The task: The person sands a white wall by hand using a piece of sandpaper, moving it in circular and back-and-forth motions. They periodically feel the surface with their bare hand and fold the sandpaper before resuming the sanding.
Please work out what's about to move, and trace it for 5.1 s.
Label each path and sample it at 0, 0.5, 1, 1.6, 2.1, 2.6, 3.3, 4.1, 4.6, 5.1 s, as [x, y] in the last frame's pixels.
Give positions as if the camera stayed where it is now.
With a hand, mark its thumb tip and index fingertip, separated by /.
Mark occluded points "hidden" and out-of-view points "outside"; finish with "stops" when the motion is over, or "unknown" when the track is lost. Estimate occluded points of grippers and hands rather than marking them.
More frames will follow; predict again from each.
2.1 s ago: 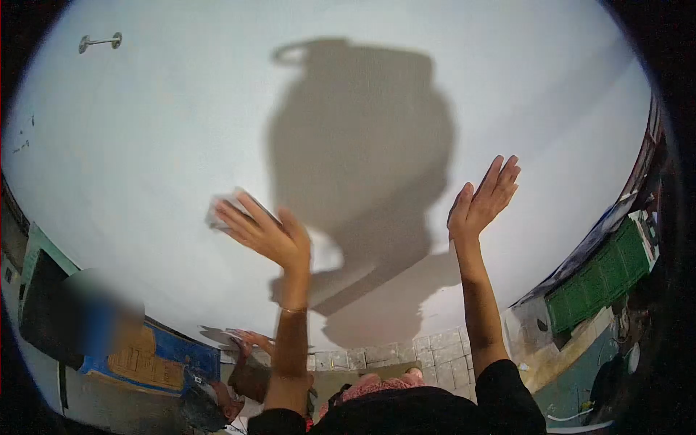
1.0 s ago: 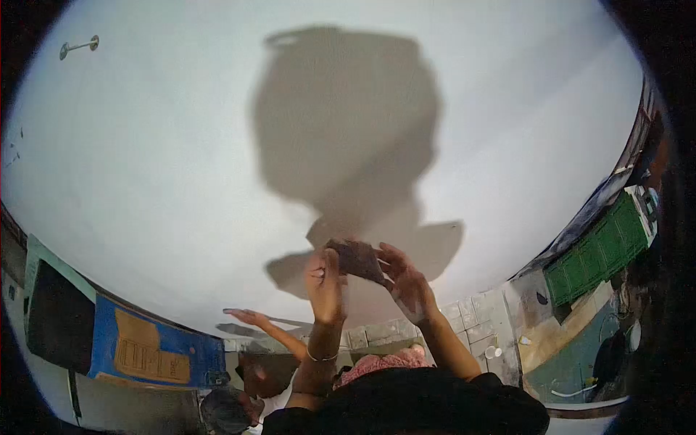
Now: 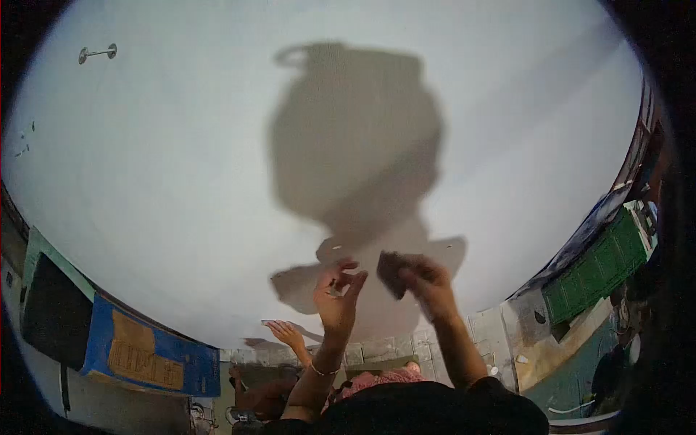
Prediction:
folded sandpaper: [393, 274] [406, 134] [467, 15] [429, 15] outside outside [407, 63] [442, 22] outside [495, 21]
left hand: [366, 273]/[353, 263] [354, 167]/[328, 131] [345, 177]/[319, 141] [346, 182]/[316, 147] [351, 185]/[324, 148] [341, 184]/[310, 149] [291, 180]/[259, 147] [249, 50]/[223, 6] [273, 63]/[244, 15] [381, 88]/[368, 33]
right hand: [403, 274]/[398, 262] [401, 175]/[393, 137] [424, 64]/[451, 14] [437, 82]/[424, 26] [462, 8]/outside [429, 48]/outside [425, 113]/[400, 67] outside [446, 57]/[461, 3] [454, 84]/[481, 29]

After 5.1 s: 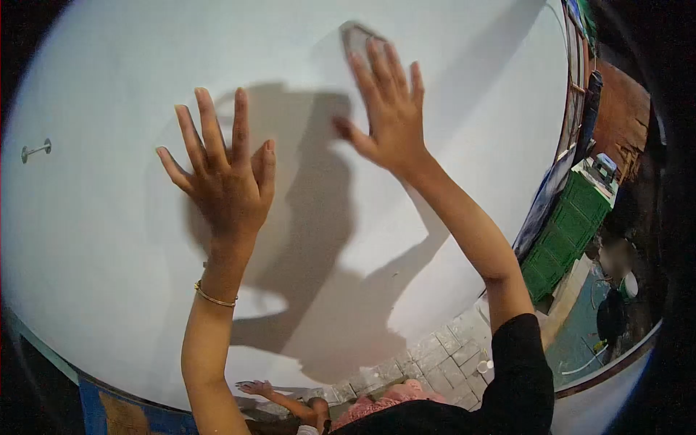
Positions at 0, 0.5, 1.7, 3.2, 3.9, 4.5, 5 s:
folded sandpaper: [364, 45] [463, 25] [459, 143] [448, 28] [444, 39] [346, 81] [404, 50]
left hand: [267, 139]/[246, 93] [347, 94]/[326, 50] [410, 198]/[390, 177] [327, 141]/[297, 97] [328, 155]/[303, 112] [303, 160]/[274, 121] [298, 178]/[271, 142]
right hand: [337, 116]/[351, 57] [429, 61]/[454, 26] [451, 177]/[457, 150] [414, 78]/[437, 36] [406, 94]/[427, 51] [340, 148]/[341, 102] [361, 106]/[385, 64]

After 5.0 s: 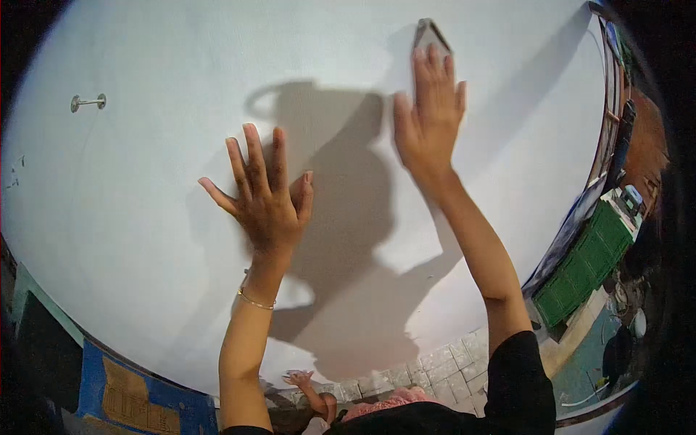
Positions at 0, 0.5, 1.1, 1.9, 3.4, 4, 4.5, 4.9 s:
folded sandpaper: [431, 43] [429, 87] [450, 83] [363, 51] hidden hidden [224, 196] [311, 162]
left hand: [307, 172]/[279, 131] [314, 187]/[284, 146] [312, 188]/[281, 148] [289, 91]/[254, 43] [274, 167]/[222, 135] [282, 249]/[239, 233] [302, 259]/[236, 242] [323, 276]/[261, 262]
right hand: [382, 100]/[410, 57] [384, 141]/[409, 103] [403, 135]/[427, 96] [365, 116]/[357, 68] [313, 82]/[296, 33] [301, 73]/[307, 25] [262, 229]/[229, 210] [319, 209]/[307, 180]

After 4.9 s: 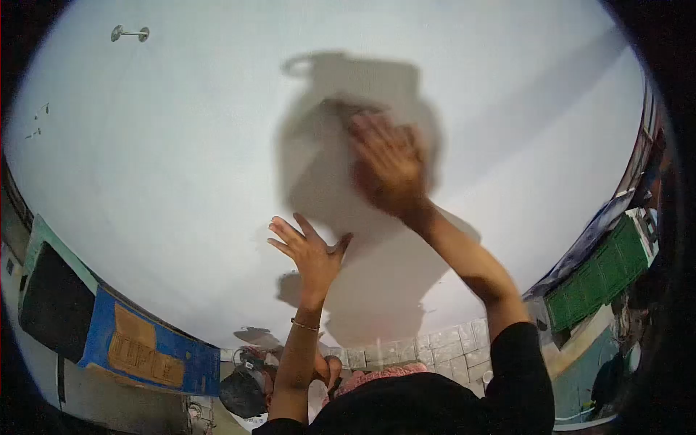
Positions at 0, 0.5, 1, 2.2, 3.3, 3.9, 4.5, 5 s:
folded sandpaper: [357, 116] [464, 167] [406, 195] [418, 193] [525, 143] [517, 148] [565, 135] [594, 127]
left hand: [352, 235]/[291, 215] [364, 250]/[313, 219] [362, 258]/[319, 223] [376, 244]/[322, 228] [499, 226]/[476, 207] [505, 220]/[478, 201] [526, 209]/[527, 174] [519, 214]/[520, 177]
right hand: [360, 165]/[352, 134] [424, 189]/[449, 168] [382, 217]/[400, 198] [420, 224]/[427, 196] [525, 179]/[528, 151] [526, 183]/[528, 162] [558, 168]/[562, 144] [579, 151]/[588, 133]

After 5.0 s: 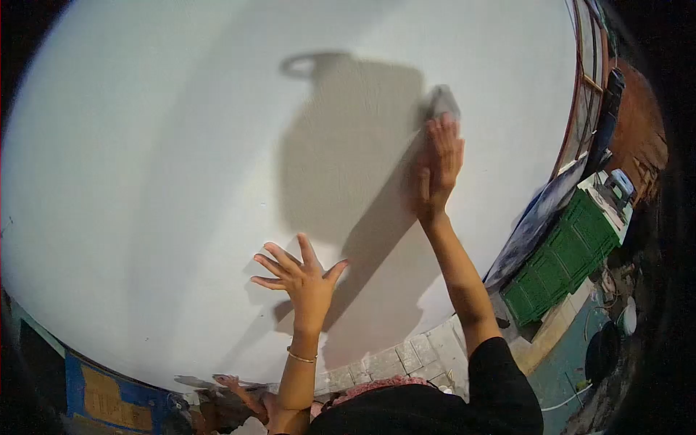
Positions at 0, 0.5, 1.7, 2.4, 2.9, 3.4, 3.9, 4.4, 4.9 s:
folded sandpaper: [443, 109] [368, 191] outside hidden hidden hidden outside outside outside
left hand: [345, 265]/[296, 236] [353, 248]/[289, 209] [347, 236]/[280, 217] outside outside outside [260, 8]/outside [180, 34]/outside [103, 87]/[82, 57]
right hand: [416, 160]/[429, 125] [369, 229]/[364, 204] [367, 57]/[382, 8] outside unknown

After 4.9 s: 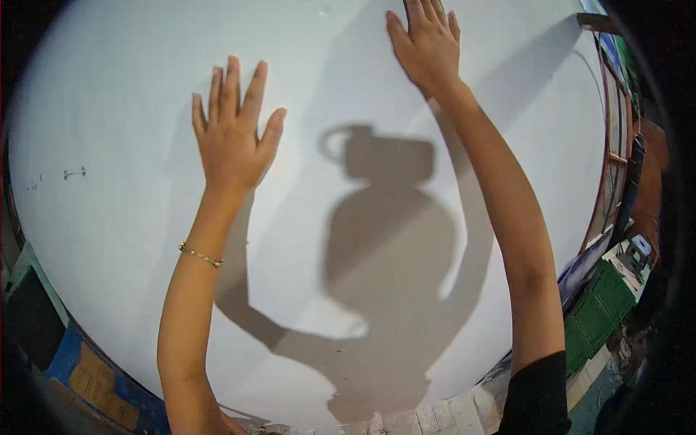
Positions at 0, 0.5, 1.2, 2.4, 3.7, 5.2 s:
folded sandpaper: [413, 8] [262, 43] [301, 57] [240, 142] [248, 244] [218, 262]
left hand: [277, 111]/[265, 66] [236, 129]/[218, 88] [239, 146]/[220, 110] [231, 172]/[215, 144] [264, 278]/[244, 253] [232, 262]/[212, 257]
right hand: [389, 16]/outside [269, 91]/[273, 42] [293, 112]/[295, 71] [249, 186]/[234, 158] [255, 272]/[247, 256] [324, 312]/[319, 312]

